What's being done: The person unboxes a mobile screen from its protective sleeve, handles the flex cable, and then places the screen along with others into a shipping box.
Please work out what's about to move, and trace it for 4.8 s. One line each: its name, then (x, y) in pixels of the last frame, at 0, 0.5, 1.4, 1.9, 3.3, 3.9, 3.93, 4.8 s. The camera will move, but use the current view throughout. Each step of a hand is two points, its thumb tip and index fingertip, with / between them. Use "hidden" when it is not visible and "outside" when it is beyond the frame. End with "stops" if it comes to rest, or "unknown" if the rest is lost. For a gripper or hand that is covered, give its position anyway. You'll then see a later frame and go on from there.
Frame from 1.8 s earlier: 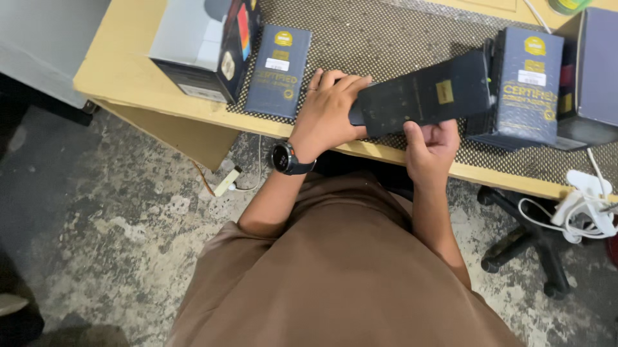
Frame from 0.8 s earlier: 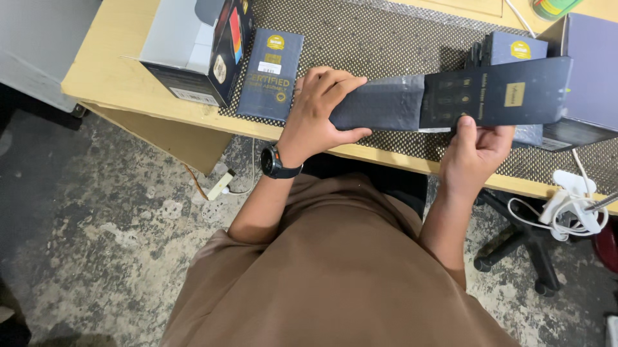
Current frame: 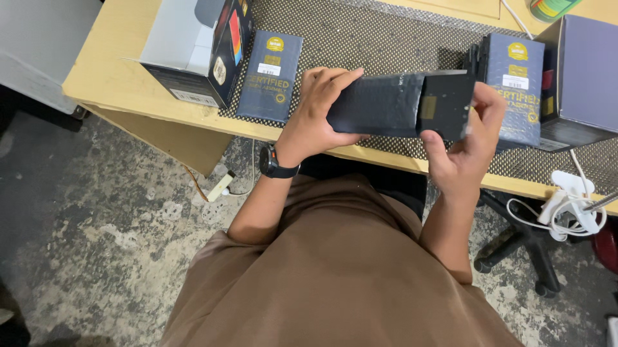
dark blue padded sleeve: (372, 104) (382, 96) (380, 127) (378, 134) (534, 81) (524, 77) (523, 75) (519, 80)
left hand: (366, 143)/(365, 78) (370, 139)/(361, 73) (365, 148)/(386, 103) (366, 161)/(382, 102) (494, 164)/(505, 111) (478, 138)/(500, 97) (476, 140)/(498, 99) (314, 115)/(306, 94)
right hand: (423, 137)/(441, 107) (401, 144)/(466, 83) (411, 118)/(403, 108) (411, 126)/(438, 89) (476, 150)/(530, 130) (498, 134)/(534, 116) (499, 134)/(534, 116) (500, 183)/(501, 191)

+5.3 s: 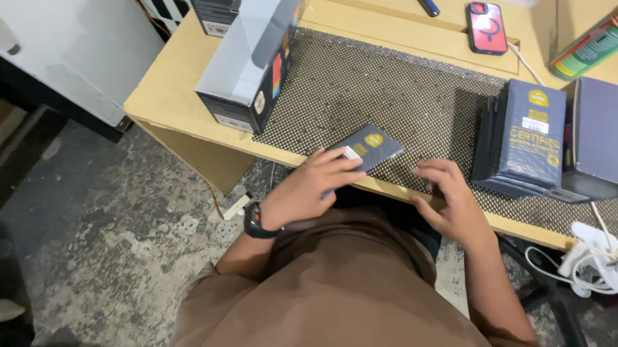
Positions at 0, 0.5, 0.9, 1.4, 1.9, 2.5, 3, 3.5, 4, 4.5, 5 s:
dark blue padded sleeve: (357, 156) (375, 149) (381, 151) (389, 150) (391, 153) (391, 151) (393, 158) (362, 140) (363, 132) (359, 123) (359, 123)
black phone screen: hidden hidden hidden hidden hidden hidden hidden (426, 157) (445, 150) (436, 158) (436, 146)
clear protective film with yellow label: hidden hidden hidden hidden hidden hidden hidden (426, 157) (445, 150) (436, 158) (436, 146)
left hand: (331, 196)/(365, 180) (350, 142)/(348, 106) (375, 187)/(381, 146) (375, 184)/(383, 149) (372, 184)/(380, 150) (370, 182)/(381, 147) (374, 181)/(383, 157) (335, 162)/(347, 127) (333, 147)/(338, 121) (384, 159)/(408, 155) (386, 145)/(407, 141)
right hand: (412, 203)/(416, 177) (407, 184)/(418, 156) (413, 179)/(416, 169) (442, 162)/(442, 168) (449, 171)/(426, 160) (438, 165)/(436, 163) (422, 177)/(423, 177) (465, 182)/(473, 191) (488, 178)/(495, 188) (489, 186)/(497, 172) (439, 190)/(460, 159)

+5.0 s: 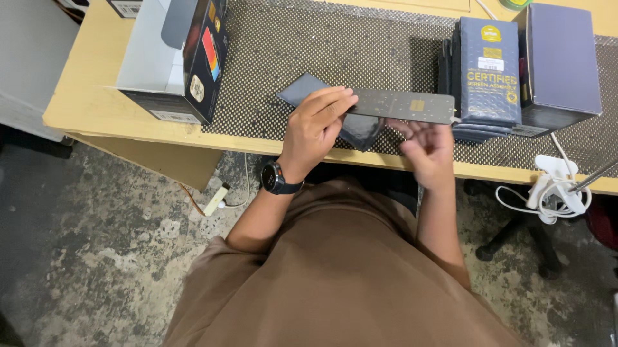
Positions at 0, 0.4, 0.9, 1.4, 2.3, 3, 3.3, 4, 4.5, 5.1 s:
black phone screen: (391, 104) (380, 102) (365, 63) (358, 76) (369, 86) (371, 87) (369, 81) (359, 82) (338, 76) (331, 70)
left hand: (340, 112)/(361, 104) (333, 111)/(348, 103) (338, 114)/(339, 102) (358, 133)/(355, 101) (352, 138)/(357, 111) (352, 135)/(364, 94) (351, 137)/(362, 110) (356, 141)/(358, 112) (342, 134)/(335, 88) (343, 141)/(333, 81)
right hand: (404, 148)/(420, 112) (375, 149)/(382, 141) (383, 147)/(386, 138) (366, 115)/(379, 106) (361, 128)/(376, 125) (365, 126)/(372, 127) (363, 126)/(378, 124) (357, 141)/(372, 140) (350, 166)/(354, 164) (359, 140)/(359, 137)

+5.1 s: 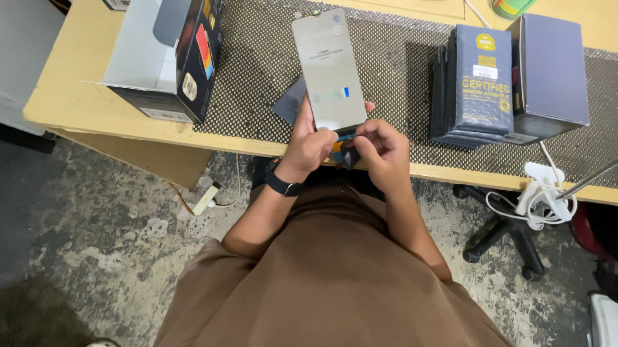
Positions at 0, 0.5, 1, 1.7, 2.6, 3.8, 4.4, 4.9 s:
black phone screen: (329, 70) (339, 78) (339, 75) (327, 73) (323, 72) (347, 79) stops
left hand: (340, 143)/(331, 81) (341, 124)/(334, 83) (345, 125)/(337, 86) (332, 115)/(323, 83) (335, 117)/(331, 90) (348, 132)/(353, 98) (346, 135)/(353, 98) (345, 144)/(341, 91)
right hand: (357, 142)/(356, 139) (355, 140)/(358, 144) (351, 133)/(363, 133) (344, 154)/(368, 125) (349, 181)/(355, 170) (357, 206)/(356, 190) (355, 183)/(357, 172) (370, 153)/(368, 147)

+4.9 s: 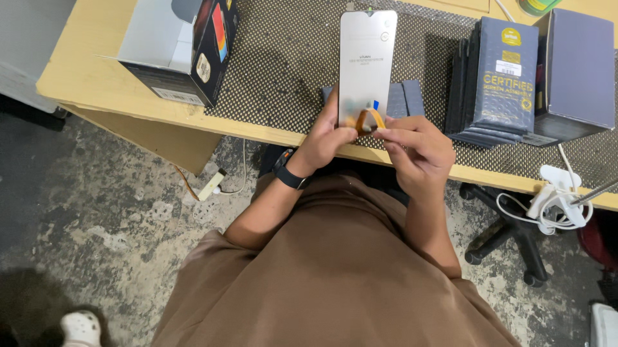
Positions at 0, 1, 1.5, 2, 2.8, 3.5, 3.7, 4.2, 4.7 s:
black phone screen: (366, 71) (366, 64) (372, 62) (384, 80) (412, 128) (409, 116) (405, 100) (395, 84) (405, 87)
left hand: (357, 136)/(357, 82) (368, 122)/(357, 74) (366, 116)/(358, 69) (359, 127)/(370, 85) (368, 156)/(397, 113) (370, 156)/(395, 114) (376, 143)/(389, 96) (372, 130)/(380, 78) (392, 152)/(413, 120)
right hand: (383, 146)/(382, 139) (349, 137)/(403, 82) (377, 133)/(406, 93) (381, 152)/(386, 125) (483, 128)/(474, 124) (478, 110)/(470, 93) (449, 98)/(469, 75) (385, 116)/(424, 75) (407, 108)/(408, 80)

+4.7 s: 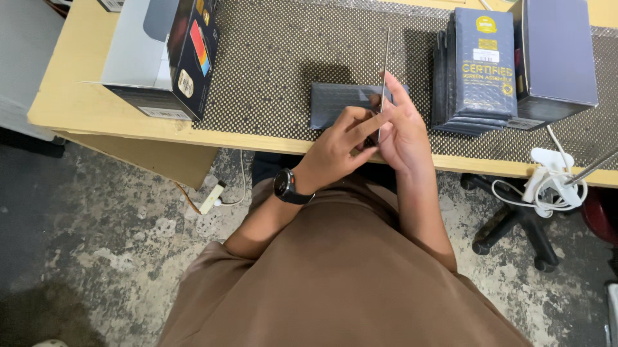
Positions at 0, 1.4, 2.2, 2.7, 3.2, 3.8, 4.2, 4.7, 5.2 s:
black phone screen: (383, 87) (374, 117) (366, 132) (403, 96) (387, 103) (356, 89) (354, 92) (340, 75) (344, 80)
clear protective film with yellow label: hidden hidden hidden hidden hidden (358, 88) (356, 92) (340, 104) (340, 128)
left hand: (377, 151)/(391, 118) (382, 153)/(387, 143) (362, 103)/(368, 89) (354, 160)/(375, 157) (338, 137)/(348, 135) (314, 120)/(310, 112) (312, 122)/(303, 118) (300, 106)/(299, 99) (299, 107)/(297, 90)
right hand: (389, 106)/(388, 79) (377, 146)/(371, 89) (369, 160)/(368, 96) (385, 132)/(390, 92) (425, 124)/(405, 95) (418, 107)/(418, 101) (408, 112)/(413, 106) (380, 130)/(378, 132) (392, 136)/(392, 139)

